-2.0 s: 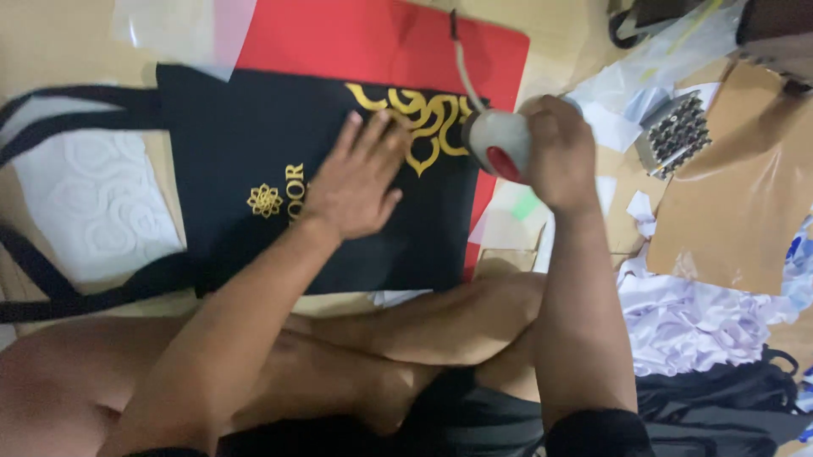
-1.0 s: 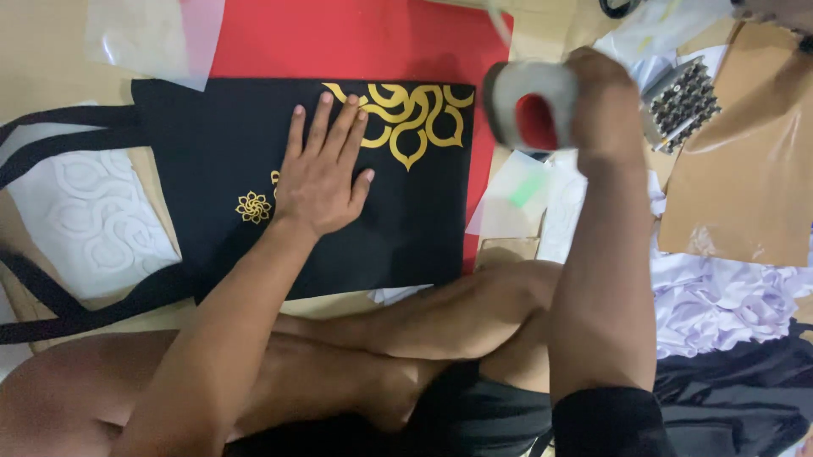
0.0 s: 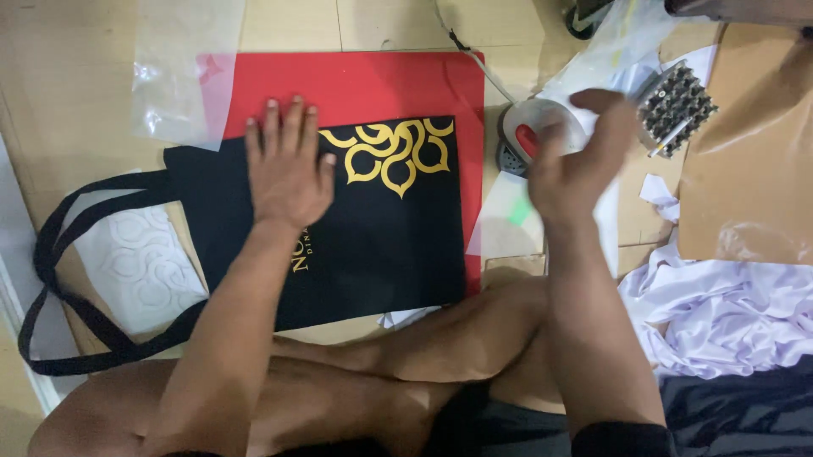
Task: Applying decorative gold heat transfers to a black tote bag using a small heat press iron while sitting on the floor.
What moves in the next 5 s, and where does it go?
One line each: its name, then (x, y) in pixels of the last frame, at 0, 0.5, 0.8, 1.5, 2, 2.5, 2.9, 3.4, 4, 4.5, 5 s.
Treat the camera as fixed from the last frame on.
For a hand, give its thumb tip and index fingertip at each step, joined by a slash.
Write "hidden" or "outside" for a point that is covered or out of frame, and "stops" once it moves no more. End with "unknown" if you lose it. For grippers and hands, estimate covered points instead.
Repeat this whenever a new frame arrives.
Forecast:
black tote bag with gold print: (324, 222) (318, 273) (326, 392) outside outside outside outside (348, 279) (407, 401) (434, 402) (451, 407)
left hand: (334, 159)/(315, 109) (328, 284)/(334, 275) outside outside outside outside outside unknown
right hand: (547, 122)/(558, 113) (395, 231)/(387, 235) (406, 449)/(419, 415) outside outside outside outside outside/(390, 452) outside outside outside

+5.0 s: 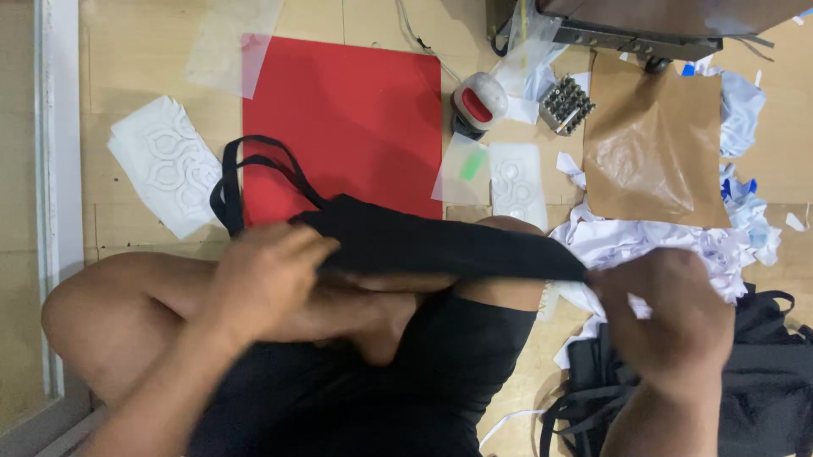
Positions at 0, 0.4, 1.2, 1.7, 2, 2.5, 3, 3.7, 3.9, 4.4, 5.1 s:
black tote bag with gold print: (426, 245) (335, 14) (315, 86) (318, 92) (316, 85) (314, 90) (306, 87) (312, 90) (313, 87) (294, 99) (294, 99)
left hand: (324, 264)/(336, 234) outside (332, 119)/(312, 91) (323, 108)/(315, 108) (333, 111)/(328, 110) (341, 118)/(337, 120) (347, 139)/(340, 132) (349, 172)/(334, 130) (336, 169)/(314, 118) (344, 160)/(328, 121) (182, 186)/(171, 185)
right hand: (598, 272)/(601, 272) (561, 88)/(567, 76) (386, 129)/(389, 97) (395, 118)/(404, 88) (413, 105)/(426, 104) (408, 105)/(423, 98) (362, 144)/(369, 107) (398, 176)/(407, 124) (408, 178)/(418, 122) (378, 169)/(386, 126) (538, 225)/(540, 226)

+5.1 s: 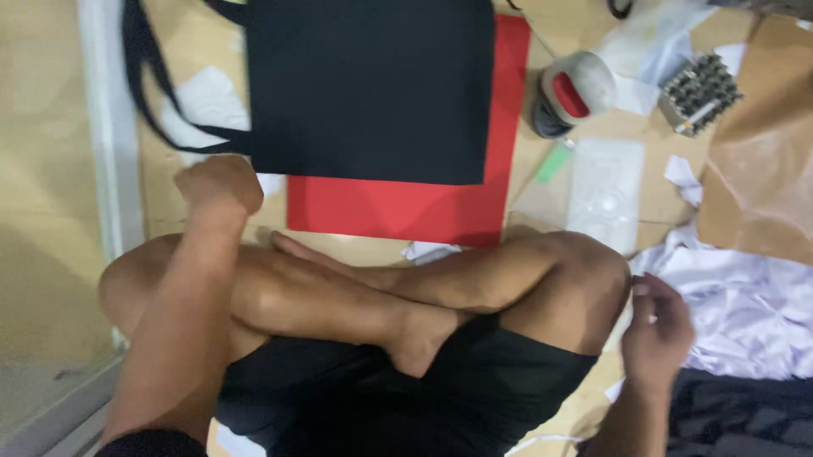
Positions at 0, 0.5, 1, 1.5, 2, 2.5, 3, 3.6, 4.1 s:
gold ornament transfer sheet: hidden hidden hidden hidden hidden (210, 157) (388, 324) (392, 284) (404, 265)
left hand: (247, 179)/(235, 175) (278, 192)/(219, 169) (280, 191)/(243, 176) (261, 187)/(209, 146) (251, 178)/(219, 150) (200, 182)/(179, 174) (358, 296)/(383, 276) (331, 281)/(349, 264) (324, 259)/(336, 250)
right hand: (643, 280)/(644, 278) (615, 286)/(624, 279) (622, 286)/(631, 281) (617, 286)/(628, 278) (609, 281)/(616, 273) (607, 276)/(622, 265) (430, 341)/(434, 282) (457, 280)/(457, 269) (473, 262)/(467, 259)

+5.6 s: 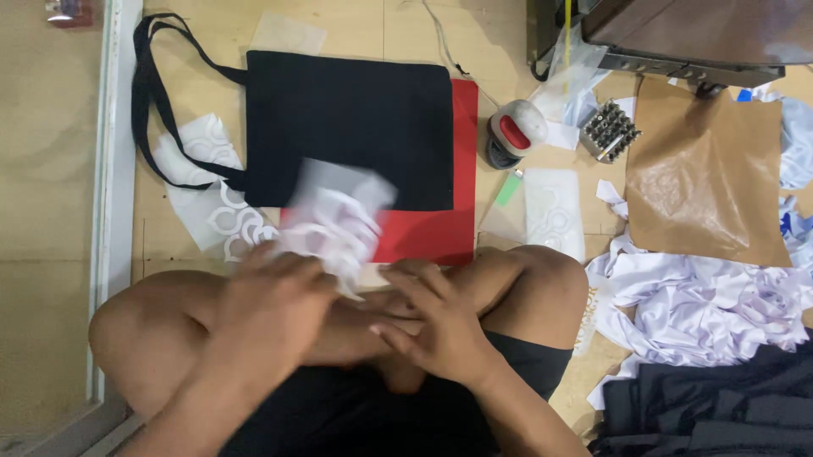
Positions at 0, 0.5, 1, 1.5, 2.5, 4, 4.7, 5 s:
gold ornament transfer sheet: (334, 222) (397, 177) (397, 186) (395, 181) (397, 187) (402, 190) stops
left hand: (304, 290)/(311, 279) (348, 230)/(323, 165) (352, 212)/(334, 192) (349, 207)/(338, 198) (372, 237)/(368, 225) (410, 260)/(403, 215) stops
right hand: (383, 315)/(389, 264) (457, 185)/(457, 179) (444, 196)/(447, 200) (448, 202)/(447, 207) (446, 206)/(452, 214) (452, 212)/(454, 218) stops

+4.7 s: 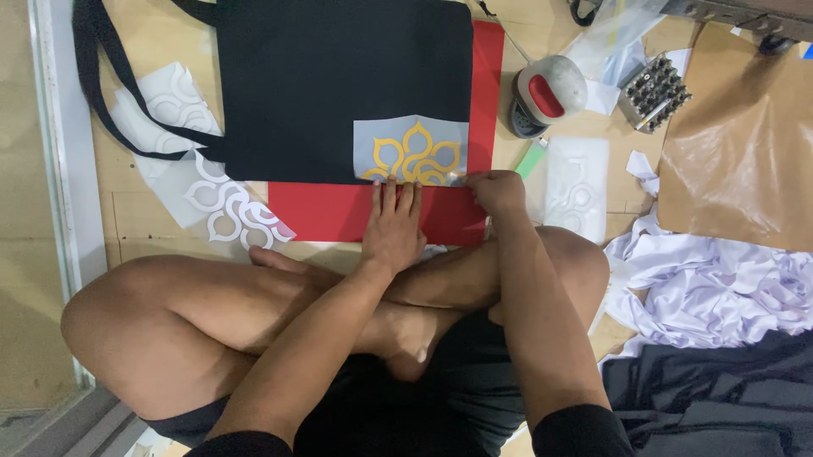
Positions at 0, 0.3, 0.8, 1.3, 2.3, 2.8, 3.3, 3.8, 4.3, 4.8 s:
small grey and red heat press iron: (550, 90) (550, 90) (550, 90) (528, 80) (464, 161) (464, 164) (453, 135) (448, 137) (407, 118) (399, 119)
right hand: (465, 180)/(469, 184) (466, 178)/(472, 186) (497, 151)/(511, 150) (530, 73)/(560, 33) (460, 148)/(488, 151) (465, 148)/(491, 150) (456, 125)/(482, 124) (456, 122)/(484, 123) (416, 117)/(443, 110) (412, 116)/(438, 111)

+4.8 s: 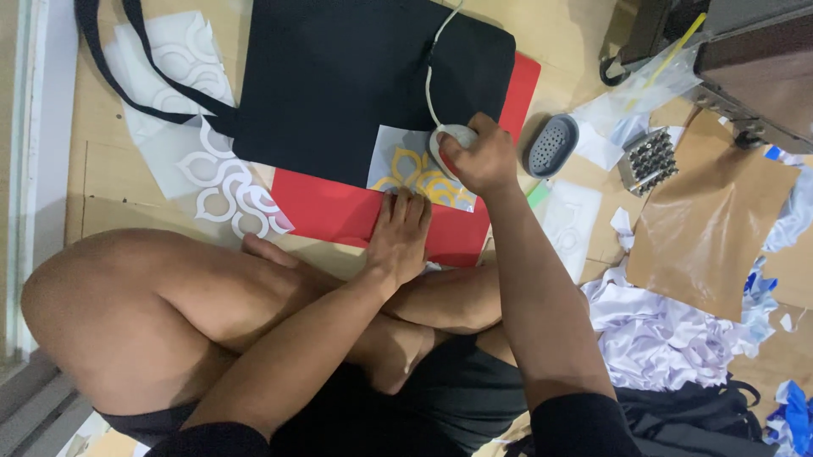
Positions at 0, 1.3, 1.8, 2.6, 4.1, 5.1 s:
small grey and red heat press iron: (455, 150) (412, 140) (394, 171) (389, 172) (392, 168) (412, 173)
left hand: (419, 242)/(422, 198) (395, 222)/(382, 178) (351, 187)/(345, 174) (344, 207)/(347, 189) (354, 208)/(359, 183) (360, 206)/(368, 176)
right hand: (444, 140)/(467, 141) (397, 141)/(420, 137) (378, 175)/(400, 160) (370, 183)/(394, 157) (369, 182)/(396, 163) (399, 175)/(419, 169)

